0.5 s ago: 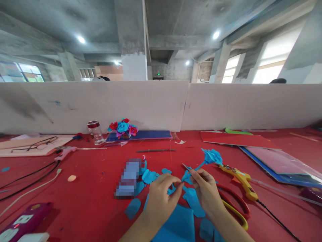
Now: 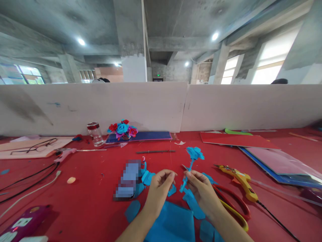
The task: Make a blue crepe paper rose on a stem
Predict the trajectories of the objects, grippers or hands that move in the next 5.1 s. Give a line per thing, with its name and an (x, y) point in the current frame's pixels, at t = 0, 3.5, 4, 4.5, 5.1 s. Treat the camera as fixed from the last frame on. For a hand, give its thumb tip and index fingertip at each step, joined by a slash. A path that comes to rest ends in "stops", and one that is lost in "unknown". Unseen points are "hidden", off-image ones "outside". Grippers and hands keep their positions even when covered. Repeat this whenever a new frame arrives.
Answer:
blue crepe paper rose on a stem: (195, 155) (143, 153) (143, 152) (148, 153) (150, 155)
scissors with red and yellow handles: (221, 195) hidden (215, 184) (225, 177) (193, 191)
left hand: (173, 173)/(177, 178) (156, 162)/(158, 161) (155, 162)/(158, 160) (154, 162)/(154, 159) (155, 162)/(155, 161)

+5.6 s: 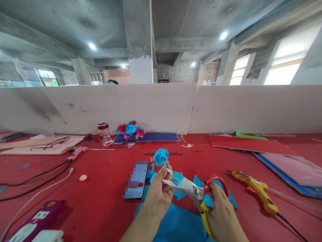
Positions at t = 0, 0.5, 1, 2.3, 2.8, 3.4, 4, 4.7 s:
blue crepe paper rose on a stem: (161, 157) (161, 158) (160, 159) (178, 176) (181, 183) (180, 183) (182, 182) (184, 183)
scissors with red and yellow handles: (199, 194) (199, 194) (200, 193) (213, 186) (227, 187) stops
left hand: (167, 166)/(167, 164) (166, 167)/(167, 165) (165, 167)/(165, 166) (169, 178)/(176, 181) (179, 182)/(178, 192) (181, 183)/(181, 192) (179, 183)/(180, 191) (179, 186)/(187, 187)
right hand: (205, 199)/(204, 192) (200, 196)/(204, 191) (200, 197)/(205, 190) (216, 187)/(217, 187) (198, 174)/(194, 183) (192, 177)/(193, 188) (194, 184)/(192, 187) (196, 186)/(193, 188)

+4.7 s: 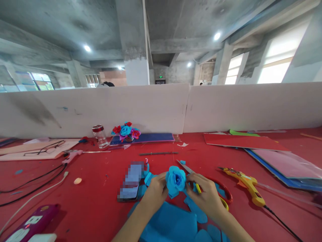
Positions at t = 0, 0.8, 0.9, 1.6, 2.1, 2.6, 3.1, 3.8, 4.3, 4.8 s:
left hand: (172, 184)/(179, 185) (173, 182)/(176, 188) (174, 182)/(176, 188) (171, 183)/(175, 186) (171, 183)/(174, 186) (176, 188)/(180, 192) (171, 186)/(174, 191) (167, 181)/(174, 179) (169, 181)/(172, 187) (169, 181)/(173, 182)
right hand: (187, 183)/(185, 186) (191, 175)/(189, 183) (189, 177)/(188, 183) (186, 181)/(186, 186) (190, 187)/(187, 184) (191, 189)/(184, 187) (193, 191)/(188, 190) (188, 186)/(189, 188) (188, 193)/(182, 191) (185, 192)/(184, 188)

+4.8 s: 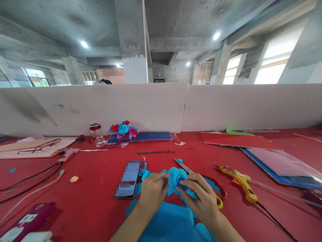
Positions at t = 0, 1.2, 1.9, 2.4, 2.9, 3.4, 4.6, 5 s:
blue crepe paper rose on a stem: (177, 180) (176, 181) (175, 180) (165, 176) (174, 179) (187, 180) (154, 142) (149, 144)
left hand: (166, 179)/(170, 180) (165, 178)/(169, 178) (164, 176)/(169, 176) (161, 174)/(163, 182) (169, 181)/(170, 191) (172, 177)/(177, 173) (174, 198)/(177, 198) (177, 196)/(181, 194)
right hand: (181, 189)/(181, 185) (188, 184)/(188, 188) (186, 181)/(187, 185) (183, 178)/(180, 176) (181, 186)/(180, 193) (184, 180)/(191, 191) (158, 141)/(158, 139) (158, 145)/(159, 142)

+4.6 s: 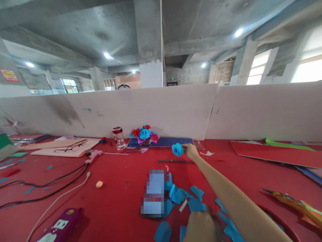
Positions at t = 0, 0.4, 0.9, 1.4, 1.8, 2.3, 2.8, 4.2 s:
yellow hot glue gun: (299, 206) (299, 206) (299, 206) (299, 206) (299, 206) (299, 206) (299, 206) (255, 177)
left hand: (212, 227)/(214, 226) (214, 223)/(217, 220) (228, 236)/(217, 226) outside (220, 234)/(215, 227) (214, 226)/(213, 218) (212, 219)/(214, 221) (194, 182)/(197, 184)
right hand: (180, 148)/(180, 145) (180, 152)/(180, 149) (199, 175)/(201, 178) (227, 204)/(229, 215) (223, 214)/(223, 221) (221, 206)/(218, 210) (193, 161)/(193, 158) (259, 195)/(266, 193)

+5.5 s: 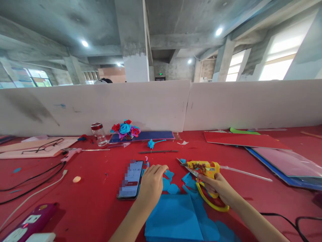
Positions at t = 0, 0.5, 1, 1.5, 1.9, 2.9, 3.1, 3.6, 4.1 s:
thin wire stem: hidden (159, 155) (158, 160) (160, 163) (161, 162) (161, 163) (161, 163) (166, 166) (169, 167)
left hand: (162, 171)/(169, 168) (160, 162)/(162, 163) (157, 160)/(155, 162) (158, 163)/(155, 163) (159, 162)/(156, 163) (159, 162)/(156, 164) (160, 162)/(156, 164) (162, 163)/(160, 166) (164, 164)/(161, 168)
right hand: (198, 173)/(208, 184) (200, 171)/(203, 179) (200, 171)/(201, 180) (200, 176)/(199, 183) (200, 177)/(200, 184) (200, 176)/(202, 185) (200, 176)/(203, 185) (199, 175)/(198, 182) (199, 175)/(198, 183)

